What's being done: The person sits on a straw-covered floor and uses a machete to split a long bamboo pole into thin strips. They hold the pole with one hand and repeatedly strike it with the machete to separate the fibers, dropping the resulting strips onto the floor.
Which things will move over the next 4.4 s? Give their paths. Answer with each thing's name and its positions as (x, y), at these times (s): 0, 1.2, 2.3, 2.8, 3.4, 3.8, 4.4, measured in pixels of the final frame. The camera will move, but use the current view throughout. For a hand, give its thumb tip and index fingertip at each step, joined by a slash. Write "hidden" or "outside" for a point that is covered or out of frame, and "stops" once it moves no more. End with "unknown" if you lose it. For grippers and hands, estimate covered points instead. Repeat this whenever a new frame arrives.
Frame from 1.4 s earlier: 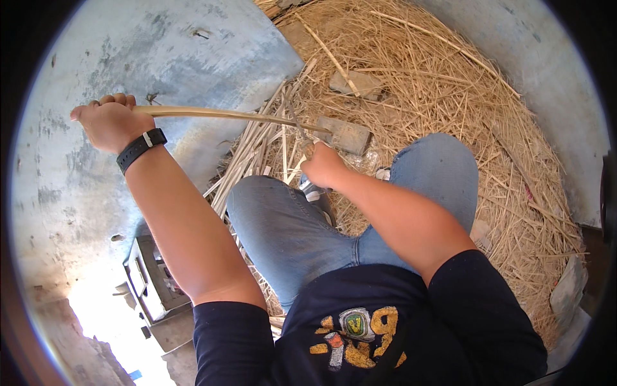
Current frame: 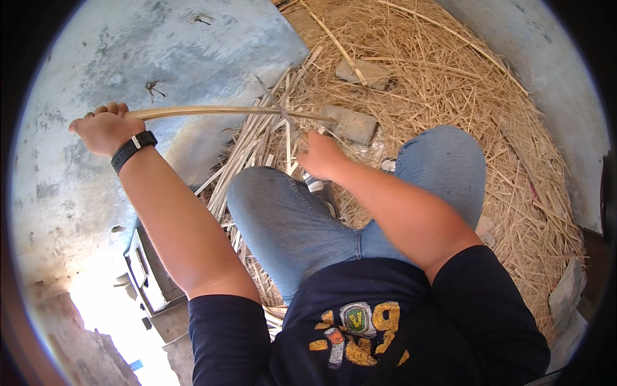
long bamboo strip: (217, 109) (226, 109) (219, 114) (215, 121) (214, 116) stops
machete with wooden handle: (283, 113) (268, 121) (279, 109) (264, 112) (273, 106) (268, 108) (268, 108)
left hand: (73, 129)/(95, 117) (66, 132)/(93, 121) (72, 126)/(91, 140) (75, 142)/(93, 158) (69, 135)/(91, 151) unknown
right hand: (300, 156)/(309, 143) (290, 164)/(296, 143) (298, 153)/(304, 136) (292, 155)/(294, 138) (288, 146)/(298, 136) (286, 145)/(294, 126) (288, 144)/(300, 140)

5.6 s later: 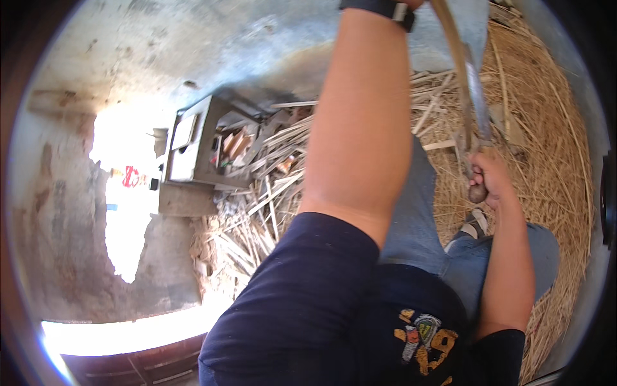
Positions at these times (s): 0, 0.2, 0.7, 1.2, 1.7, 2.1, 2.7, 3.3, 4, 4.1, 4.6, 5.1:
long bamboo strip: (459, 63) (442, 50) (436, 48) (446, 51) (443, 44) (441, 60) (443, 62) (443, 63) (452, 54) (455, 54) (444, 49) (441, 64)
machete with wooden handle: (480, 111) (476, 111) (474, 118) (471, 113) (467, 113) (460, 109) (463, 108) (464, 107) (468, 95) (463, 85) (468, 97) (469, 120)
right hand: (470, 156)/(473, 157) (470, 155)/(472, 156) (466, 156)/(469, 156) (467, 155)/(472, 151) (457, 157)/(461, 147) (456, 156)/(455, 151) (454, 158)/(458, 160) (452, 153)/(452, 151) (465, 154)/(474, 146) (465, 152)/(475, 143) (460, 154)/(467, 143) (456, 164)/(460, 159)

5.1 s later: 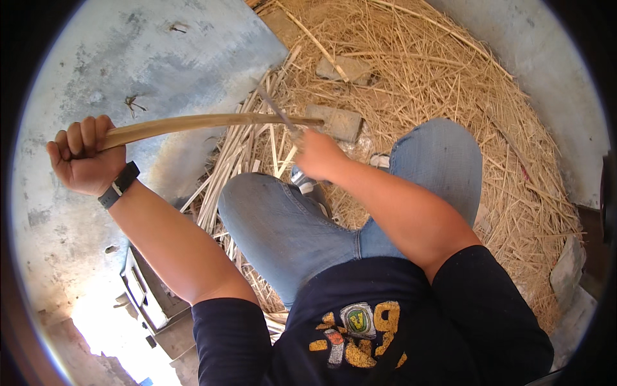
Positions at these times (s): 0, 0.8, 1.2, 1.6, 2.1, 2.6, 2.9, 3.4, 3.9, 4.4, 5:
long bamboo strip: (198, 122) (204, 120) (209, 113) (211, 125) (210, 136) (211, 134) (210, 130) (211, 133) (216, 135) (214, 149) (119, 165)
machete with wooden handle: (281, 115) (258, 116) (202, 126) (278, 133) (263, 123) (298, 125) (218, 126) (230, 132) (263, 135) (286, 132) (252, 61)
left hand: (52, 146)/(70, 162) (60, 146)/(72, 144) (62, 133)/(72, 131) (67, 151)/(78, 152) (74, 170)/(83, 165) (73, 168)/(83, 166) (68, 161)/(78, 164) (72, 166)/(82, 168) (74, 176)/(85, 177) (82, 200)/(92, 205) unknown
right hand: (301, 158)/(305, 148) (287, 161)/(292, 147) (240, 172)/(246, 154) (285, 160)/(285, 148) (281, 162)/(281, 151) (308, 153)/(304, 142) (272, 160)/(266, 147) (268, 164)/(261, 146) (281, 163)/(278, 152) (296, 159)/(301, 148) (297, 112)/(295, 90)

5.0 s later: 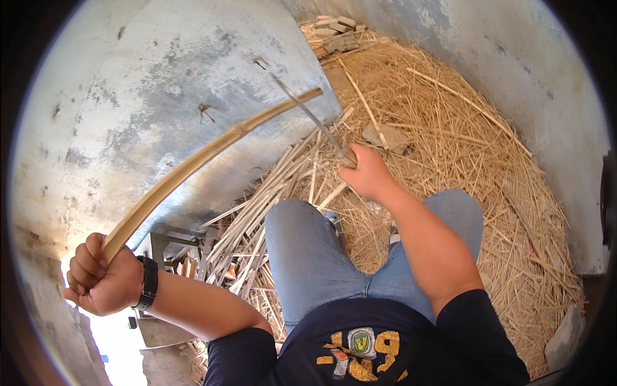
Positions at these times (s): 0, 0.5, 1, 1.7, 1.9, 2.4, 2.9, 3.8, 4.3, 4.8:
long bamboo strip: (198, 159) (215, 180) (215, 215) (207, 215) (217, 208) (271, 165) (306, 146) (310, 100) (302, 103) (305, 106)
machete with wooden handle: (314, 119) (295, 130) (318, 124) (297, 133) (279, 150) (309, 118) (373, 91) (339, 87) (348, 75) (359, 71)
right hand: (340, 167)/(342, 150) (345, 179)/(346, 162) (358, 166)/(358, 148) (339, 186)/(337, 167) (335, 195)/(332, 175) (349, 174)/(351, 152) (380, 132)/(386, 122) (366, 146)/(370, 136) (370, 139)/(374, 130) (373, 134)/(376, 126)

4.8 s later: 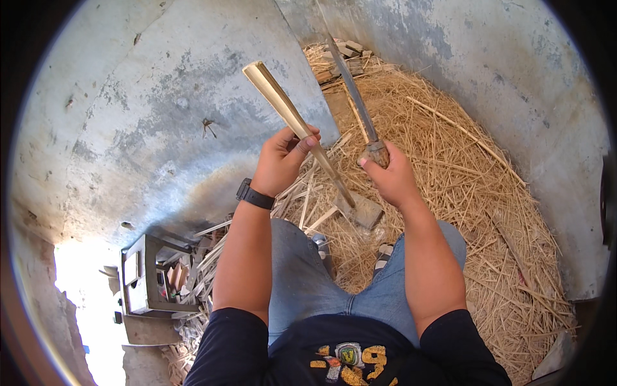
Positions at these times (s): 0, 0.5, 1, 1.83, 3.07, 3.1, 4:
long bamboo strip: (302, 130) (302, 133) (292, 133) (280, 154) (264, 166) stops
machete with wooden handle: (357, 99) (352, 102) (348, 107) (316, 137) (313, 192) (324, 190) (293, 189)
left hand: (314, 139)/(315, 131) (315, 144)/(315, 135) (291, 130)/(288, 117) (182, 94)/(211, 91) (163, 119)/(171, 126) (162, 120)/(170, 126) (161, 132)/(166, 127)
right hand: (364, 161)/(369, 153) (363, 163)/(369, 156) (360, 166)/(366, 157) (342, 189)/(347, 174) (315, 222)/(322, 212) (322, 223)/(329, 215) (305, 220)/(311, 212)

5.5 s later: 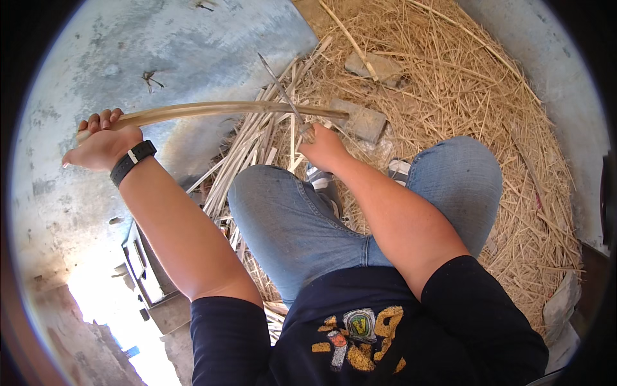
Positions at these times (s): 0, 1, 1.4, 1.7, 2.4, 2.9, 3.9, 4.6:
machete with wooden handle: (288, 99) (295, 96) (294, 95) (296, 97) (256, 96) (249, 97) (310, 97) (308, 95)
left hand: (65, 171)/(86, 128) (59, 160)/(83, 121) (61, 161)/(85, 125) (61, 162)/(85, 125) (58, 146)/(83, 114) (62, 139)/(84, 120) (64, 122)/(84, 117) (64, 120)/(82, 120)
right hand: (302, 147)/(311, 133) (308, 145)/(317, 134) (307, 148)/(318, 135) (309, 146)/(319, 135) (286, 146)/(292, 134) (286, 145)/(292, 138) (315, 141)/(322, 134) (313, 141)/(321, 135)

